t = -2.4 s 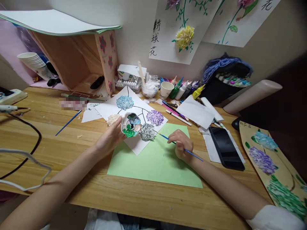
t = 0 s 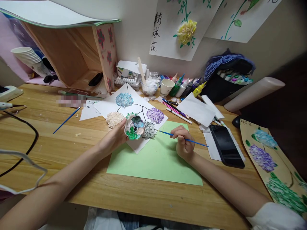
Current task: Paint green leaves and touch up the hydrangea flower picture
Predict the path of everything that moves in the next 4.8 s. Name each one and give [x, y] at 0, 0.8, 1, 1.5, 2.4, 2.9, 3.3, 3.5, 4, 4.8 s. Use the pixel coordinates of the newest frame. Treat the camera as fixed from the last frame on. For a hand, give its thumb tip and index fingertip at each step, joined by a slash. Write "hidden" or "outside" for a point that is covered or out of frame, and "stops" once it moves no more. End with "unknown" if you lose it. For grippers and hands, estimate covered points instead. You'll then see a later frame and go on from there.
thin blue paintbrush: [182, 138] [183, 140] [179, 140] [183, 144] [185, 132] [181, 129] [179, 128] [181, 129] [182, 133] [186, 129]
right hand: [179, 136]/[172, 140] [179, 137]/[171, 141] [177, 138]/[169, 141] [180, 143]/[172, 141] [185, 131]/[179, 132] [180, 126]/[176, 131] [179, 126]/[174, 131] [181, 126]/[177, 131] [181, 133]/[174, 131] [186, 126]/[179, 128]

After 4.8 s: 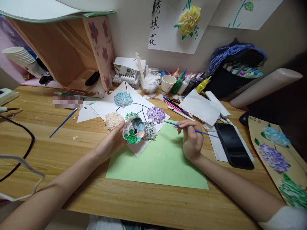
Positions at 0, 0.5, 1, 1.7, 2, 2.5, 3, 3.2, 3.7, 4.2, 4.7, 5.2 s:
thin blue paintbrush: [190, 129] [184, 132] [181, 135] [184, 133] [187, 135] [182, 130] [190, 132] [177, 141] [168, 142] [186, 131] [182, 131] [182, 130]
right hand: [189, 126]/[181, 128] [182, 128]/[175, 133] [178, 132]/[172, 137] [182, 128]/[175, 135] [185, 130]/[177, 137] [180, 126]/[173, 132] [185, 129]/[177, 132] [175, 144]/[166, 140] [172, 147]/[160, 143] [187, 127]/[177, 133] [180, 128]/[173, 133] [180, 127]/[173, 132]

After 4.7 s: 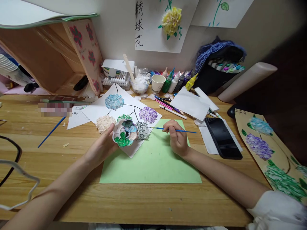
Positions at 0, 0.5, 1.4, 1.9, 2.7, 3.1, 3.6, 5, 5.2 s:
thin blue paintbrush: [172, 130] [172, 129] [162, 141] [177, 124] [174, 126] [173, 125] [175, 127] [157, 140] [158, 141]
right hand: [170, 127]/[164, 132] [170, 126]/[164, 131] [164, 144]/[152, 139] [181, 121]/[172, 126] [175, 121]/[167, 129] [173, 122]/[166, 129] [176, 124]/[168, 131] [160, 144]/[149, 140] [161, 145]/[150, 141]

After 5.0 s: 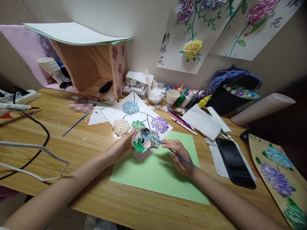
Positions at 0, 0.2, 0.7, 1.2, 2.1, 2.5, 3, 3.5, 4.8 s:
thin blue paintbrush: [170, 149] [171, 149] [191, 140] [189, 140] [187, 139] [178, 155] [187, 151] [187, 138] [185, 140]
left hand: [136, 127]/[149, 130] [137, 128]/[150, 130] [131, 125]/[143, 125] [131, 128]/[143, 129] [133, 127]/[145, 127] [138, 131]/[151, 132] [138, 131]/[151, 132] [135, 126]/[146, 127] [135, 125]/[146, 126]
right hand: [173, 154]/[163, 148] [174, 155]/[164, 148] [189, 137]/[185, 140] [187, 137]/[182, 140] [186, 136]/[181, 139] [180, 159]/[169, 153] [187, 152]/[179, 147] [191, 132]/[184, 138] [189, 134]/[181, 141]

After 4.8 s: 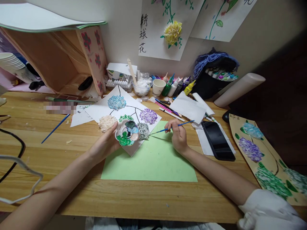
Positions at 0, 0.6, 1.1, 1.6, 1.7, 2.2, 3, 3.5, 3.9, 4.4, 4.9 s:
thin blue paintbrush: [172, 128] [175, 129] [165, 143] [176, 138] [174, 132] [172, 129] [175, 132] [171, 133] [176, 133] [162, 143] [177, 134]
left hand: [119, 121]/[133, 120] [119, 122]/[132, 120] [123, 124]/[136, 124] [122, 124]/[135, 123] [119, 122]/[133, 121] [119, 121]/[132, 119] [118, 122]/[132, 119] [118, 122]/[132, 119] [119, 122]/[133, 121] [124, 124]/[136, 125] [120, 123]/[134, 122]
right hand: [174, 122]/[168, 130] [174, 124]/[169, 132] [164, 146]/[154, 143] [174, 138]/[165, 136] [179, 129]/[169, 133] [171, 125]/[164, 132] [175, 129]/[167, 134] [170, 131]/[163, 135] [175, 131]/[167, 134] [161, 145]/[151, 142] [176, 132]/[169, 137]

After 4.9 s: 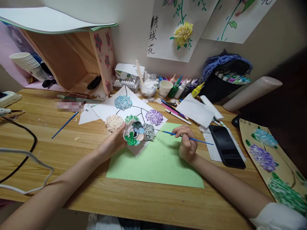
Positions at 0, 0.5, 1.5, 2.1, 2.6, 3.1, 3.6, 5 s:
thin blue paintbrush: [185, 137] [179, 136] [167, 143] [187, 133] [181, 132] [182, 132] [184, 132] [181, 135]
right hand: [184, 134]/[176, 139] [177, 133]/[170, 138] [168, 146]/[157, 140] [181, 130]/[178, 132] [177, 131]/[174, 133] [177, 130]/[174, 132] [179, 130]/[176, 133] [177, 133]/[174, 136]

